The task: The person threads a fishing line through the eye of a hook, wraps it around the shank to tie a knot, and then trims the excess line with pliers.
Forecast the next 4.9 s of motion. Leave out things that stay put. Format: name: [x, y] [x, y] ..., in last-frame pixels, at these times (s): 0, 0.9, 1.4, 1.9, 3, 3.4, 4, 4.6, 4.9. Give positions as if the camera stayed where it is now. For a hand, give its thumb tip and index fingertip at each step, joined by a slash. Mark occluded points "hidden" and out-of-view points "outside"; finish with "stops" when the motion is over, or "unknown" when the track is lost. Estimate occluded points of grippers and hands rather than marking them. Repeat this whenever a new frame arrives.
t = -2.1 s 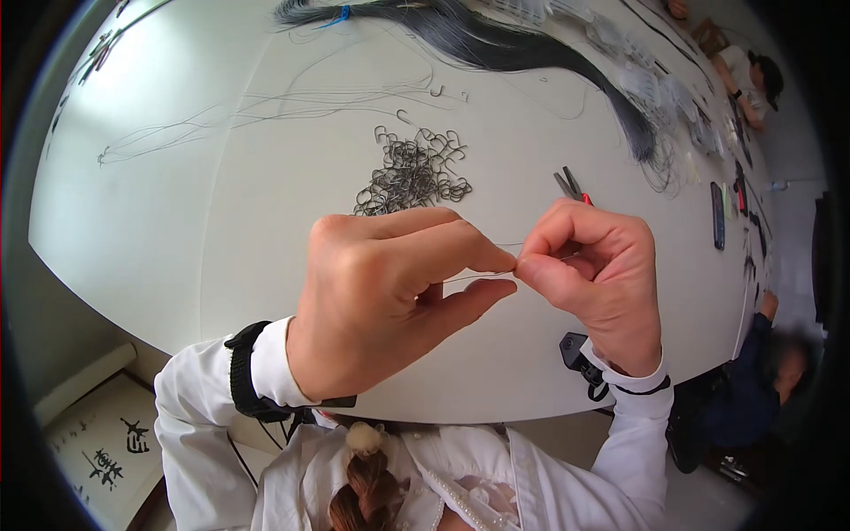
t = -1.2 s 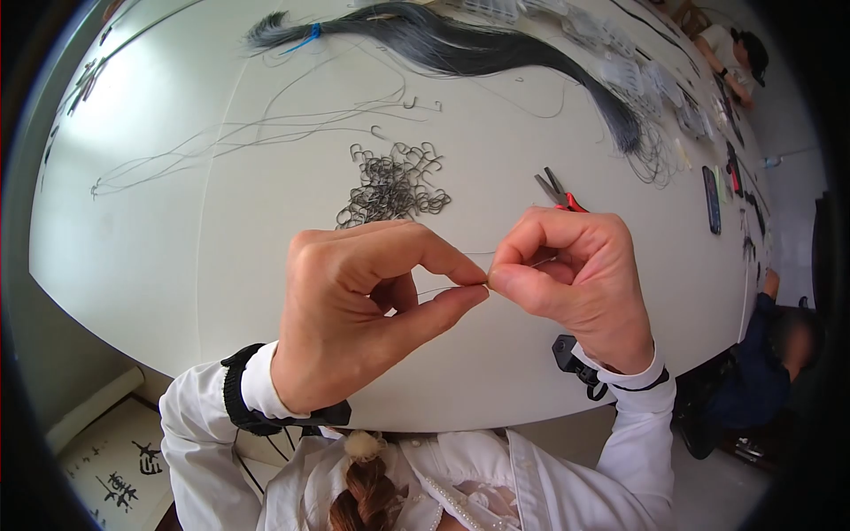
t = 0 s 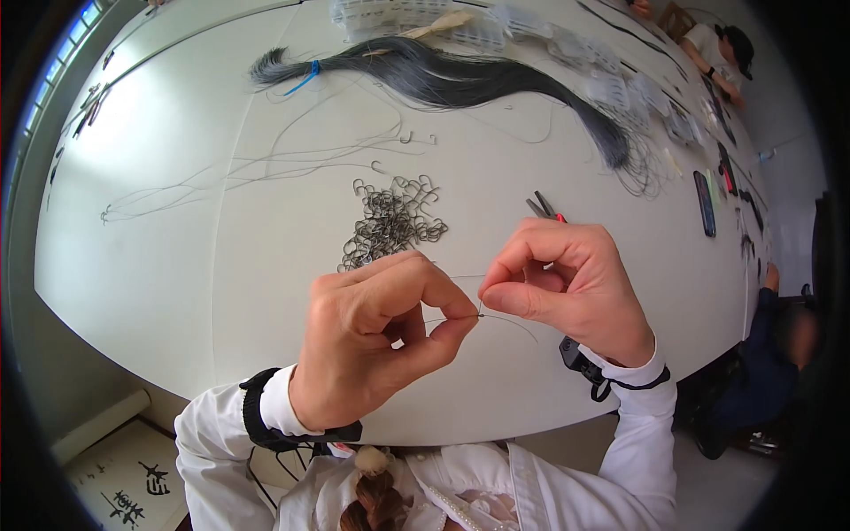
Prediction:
small dark fishing hook: [478, 315] [467, 304] [491, 343] [467, 305] [489, 334] [495, 343] [486, 331] [473, 317] [479, 322]
thin strand of fishing line: [479, 305] [479, 319] [489, 318] [466, 316] [491, 319] [486, 322] [476, 310] [466, 283] [471, 284]
left hand: [449, 325]/[448, 319] [435, 313]/[442, 312] [450, 339]/[470, 344] [438, 314]/[442, 311] [459, 345]/[467, 342] [463, 348]/[474, 348] [449, 335]/[459, 338] [442, 325]/[448, 325] [451, 331]/[451, 329]
right hand: [489, 299]/[490, 292] [531, 349]/[517, 318] [506, 294]/[508, 284] [467, 344]/[467, 335] [521, 309]/[519, 296] [500, 299]/[503, 293] [468, 339]/[467, 327] [488, 329]/[491, 315] [490, 321]/[495, 310]

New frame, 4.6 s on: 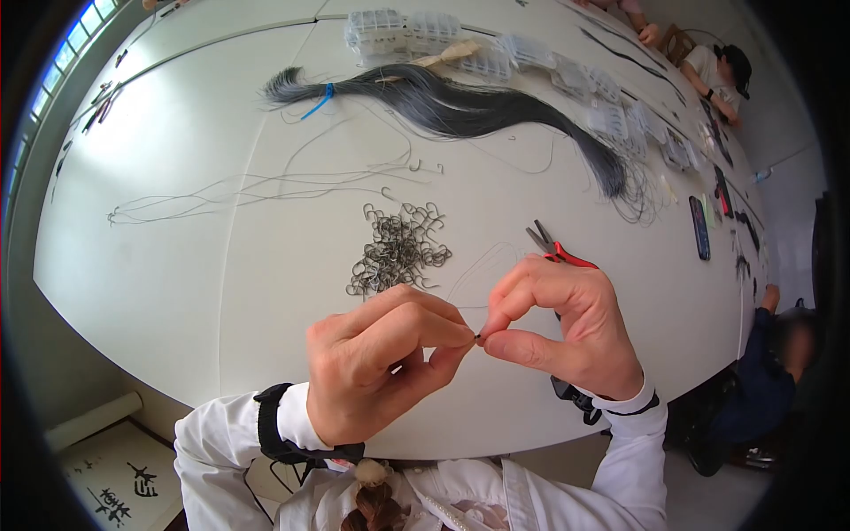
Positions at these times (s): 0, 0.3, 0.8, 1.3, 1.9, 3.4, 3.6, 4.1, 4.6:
thin strand of fishing line: [470, 307] [474, 307] [473, 307] [475, 308] [468, 310] [481, 319] [481, 321] [488, 343] [477, 349]
left hand: [447, 344]/[453, 344] [455, 350]/[455, 347] [455, 349]/[460, 346] [453, 348]/[453, 345] [437, 339]/[434, 332] [454, 357]/[449, 355] [455, 358]/[450, 352] [448, 355]/[447, 348] [453, 361]/[449, 356]
right hand: [488, 348]/[491, 336] [490, 341]/[495, 331] [493, 346]/[494, 333] [502, 334]/[502, 325] [483, 347]/[487, 309] [507, 343]/[501, 341] [504, 351]/[504, 330] [457, 383]/[452, 352] [459, 380]/[456, 360]

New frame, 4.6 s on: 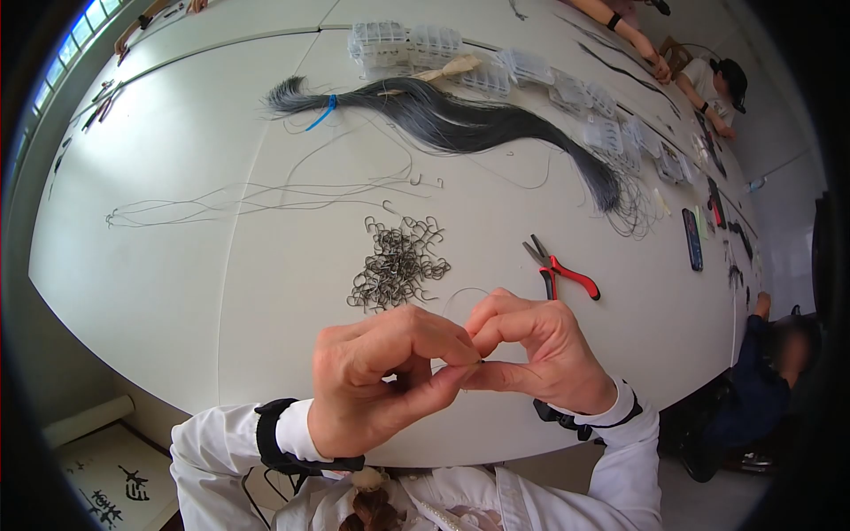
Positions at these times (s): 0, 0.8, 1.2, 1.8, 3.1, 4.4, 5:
small dark fishing hook: [479, 361] [477, 364] [483, 370] [483, 363] [480, 369] [469, 346] [486, 366]
thin strand of fishing line: [478, 358] [485, 337] [486, 337] [487, 335] [479, 357] [472, 338] [481, 340]
right hand: [461, 389]/[458, 369] [504, 372]/[483, 337] [500, 381]/[499, 361] [505, 356]/[504, 354] [462, 388]/[471, 372] [471, 382]/[480, 368] [521, 363]/[513, 361]

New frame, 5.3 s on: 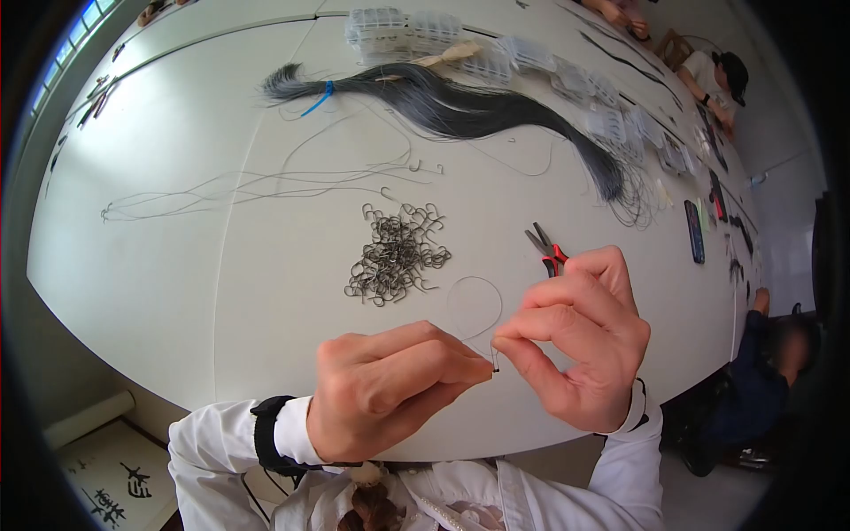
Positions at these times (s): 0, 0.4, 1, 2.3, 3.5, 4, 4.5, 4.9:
small dark fishing hook: [494, 370] [489, 367] [481, 354] [481, 352] [480, 348] [481, 353] [475, 342] [466, 329]
thin strand of fishing line: [487, 331] [484, 360] [483, 331] [485, 329] [490, 328] [488, 329] [487, 329] [478, 334]
left hand: [467, 375]/[472, 374] [457, 368]/[469, 368] [457, 356]/[455, 356] [458, 353]/[457, 349] [448, 348]/[452, 345] [448, 349]/[455, 349] [435, 346]/[444, 340] [422, 333]/[426, 327]
right hand: [509, 340]/[514, 332] [479, 372]/[487, 363] [497, 357]/[495, 343] [496, 360]/[496, 343] [501, 353]/[507, 334] [502, 348]/[511, 342] [527, 348]/[531, 344] [473, 389]/[446, 274]

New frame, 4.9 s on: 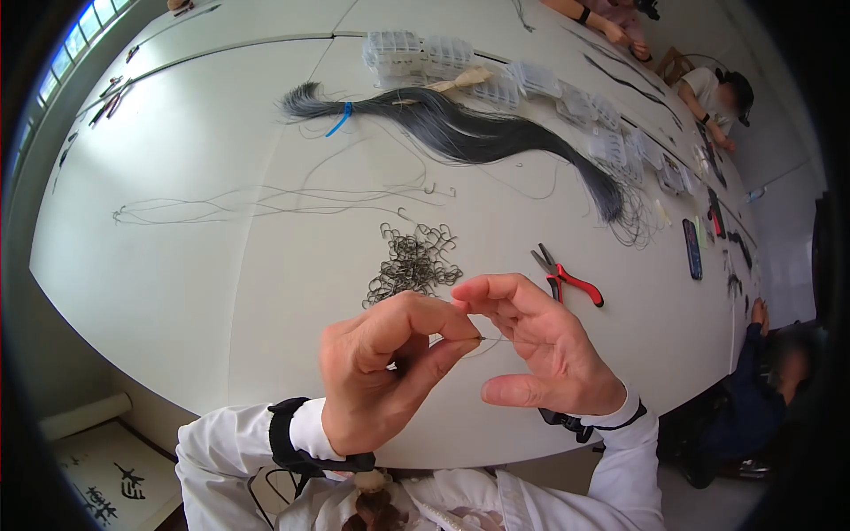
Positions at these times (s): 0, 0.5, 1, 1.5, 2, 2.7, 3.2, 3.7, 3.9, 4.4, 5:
small dark fishing hook: [481, 339] [476, 342] [472, 338] [479, 345] [489, 365] [486, 360] [477, 347] [481, 350] [483, 349] [477, 341] [483, 348]
thin strand of fishing line: [491, 342] [473, 336] [475, 329] [486, 355] [494, 351] [494, 364] [489, 346] [479, 328] [480, 327] [488, 337] [484, 328]
left hand: [440, 342]/[446, 336] [443, 342]/[446, 339] [436, 339]/[446, 340] [446, 348]/[458, 346] [460, 364]/[471, 362] [450, 356]/[465, 358] [449, 347]/[455, 349] [455, 350]/[457, 350] [460, 350]/[461, 346] [456, 346]/[453, 337] [456, 346]/[459, 342]
right hand: [489, 390]/[464, 289] [461, 361]/[459, 360] [464, 372]/[464, 376] [507, 373]/[497, 361] [509, 357]/[508, 333] [481, 358]/[481, 351] [497, 344]/[489, 326] [491, 349]/[496, 342] [492, 346]/[500, 340] [500, 341]/[504, 320] [492, 349]/[499, 340]

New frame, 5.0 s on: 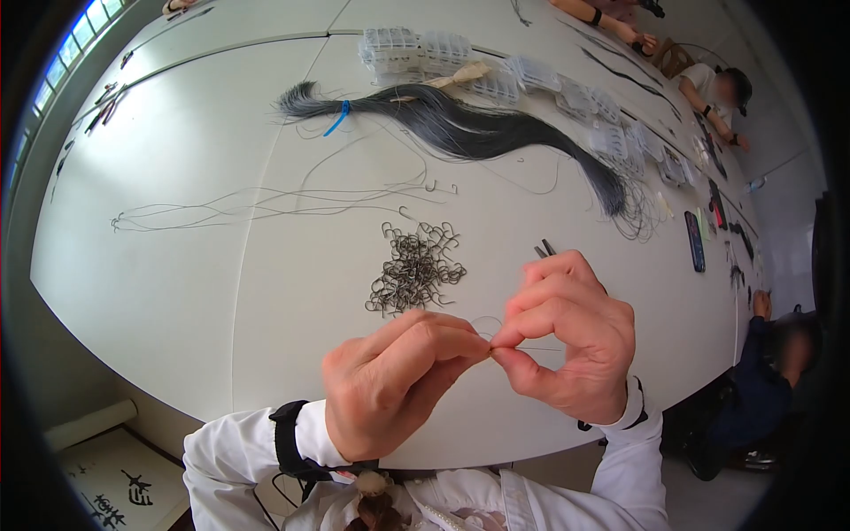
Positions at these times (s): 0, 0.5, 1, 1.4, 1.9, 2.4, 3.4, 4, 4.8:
small dark fishing hook: [491, 349] [489, 346] [487, 348] [488, 353] [474, 336] [479, 345] [475, 339] [479, 344] [492, 360]
thin strand of fishing line: [491, 329] [492, 325] [495, 332] [495, 332] [481, 337] [489, 342] [487, 335] [486, 347] [489, 346]
left hand: [464, 347]/[467, 344] [465, 347]/[461, 343] [458, 349]/[461, 344] [459, 352]/[461, 349] [449, 342]/[449, 335] [451, 349]/[451, 347] [449, 348]/[451, 345] [447, 350]/[456, 346] [463, 366]/[467, 360]
right hand: [500, 349]/[508, 341] [508, 343]/[505, 330] [504, 355]/[515, 338] [508, 350]/[517, 341] [465, 373]/[447, 318] [465, 369]/[462, 361] [466, 369]/[461, 369] [498, 370]/[495, 368] [500, 339]/[503, 330]

